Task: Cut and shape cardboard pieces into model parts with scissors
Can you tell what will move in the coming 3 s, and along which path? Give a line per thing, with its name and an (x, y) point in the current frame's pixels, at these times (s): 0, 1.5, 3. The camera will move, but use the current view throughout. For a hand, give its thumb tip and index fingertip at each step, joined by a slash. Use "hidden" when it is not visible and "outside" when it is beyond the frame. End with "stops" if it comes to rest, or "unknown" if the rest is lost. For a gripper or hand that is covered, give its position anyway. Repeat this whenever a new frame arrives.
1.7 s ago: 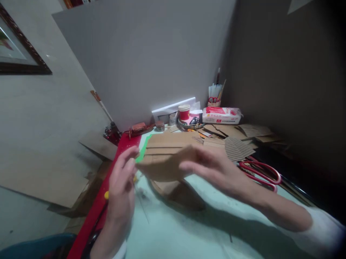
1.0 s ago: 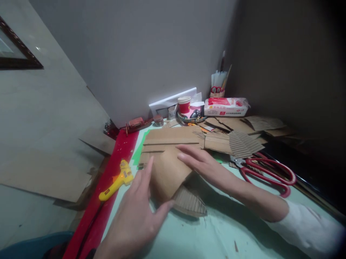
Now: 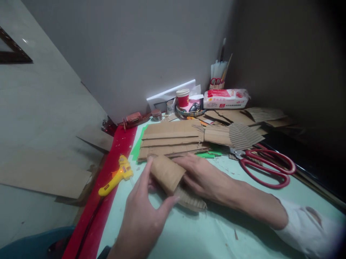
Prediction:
brown cardboard sheet: (167, 173) (172, 176) (190, 182)
cardboard boat hull: (183, 196) (177, 196) (174, 189)
left hand: (170, 191)/(149, 161) (165, 181)/(171, 173) (170, 177)/(175, 170)
right hand: (183, 174)/(168, 168) (188, 199)/(189, 199) (191, 195)/(178, 169)

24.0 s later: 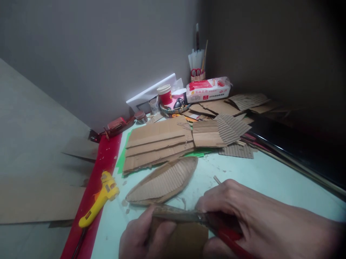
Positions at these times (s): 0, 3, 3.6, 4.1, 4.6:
brown cardboard sheet: hidden outside (161, 214) (159, 208) (160, 214)
red-handled scissors: (214, 224) (265, 186) (248, 160) stops
right hand: (204, 247)/(214, 240) (263, 190)/(254, 183) (197, 234)/(186, 192) unknown

